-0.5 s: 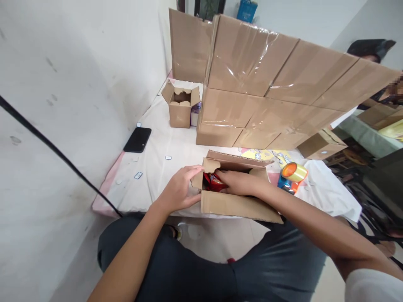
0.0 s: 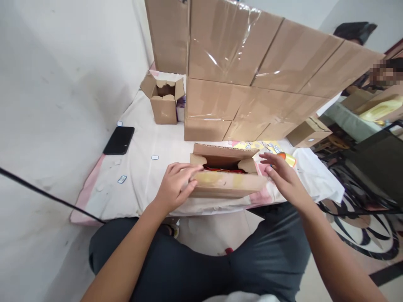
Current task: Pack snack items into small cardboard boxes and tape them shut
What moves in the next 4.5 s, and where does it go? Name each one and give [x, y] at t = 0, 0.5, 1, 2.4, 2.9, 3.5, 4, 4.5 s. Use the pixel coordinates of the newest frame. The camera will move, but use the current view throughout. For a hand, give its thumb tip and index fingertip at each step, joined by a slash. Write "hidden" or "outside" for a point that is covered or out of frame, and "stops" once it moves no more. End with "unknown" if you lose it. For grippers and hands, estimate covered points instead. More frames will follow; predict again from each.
orange and blue tape dispenser: [285, 160] [285, 160] [285, 160] [286, 174] [296, 177] [300, 172] [308, 173] [305, 172]
left hand: [193, 181]/[200, 166] [204, 185]/[206, 174] [207, 187]/[210, 176] unknown
right hand: [266, 167]/[263, 154] [251, 185]/[246, 172] [299, 165]/[307, 163] [271, 174]/[273, 165] [280, 171]/[276, 168] [285, 165]/[278, 164] [291, 165]/[279, 170] unknown

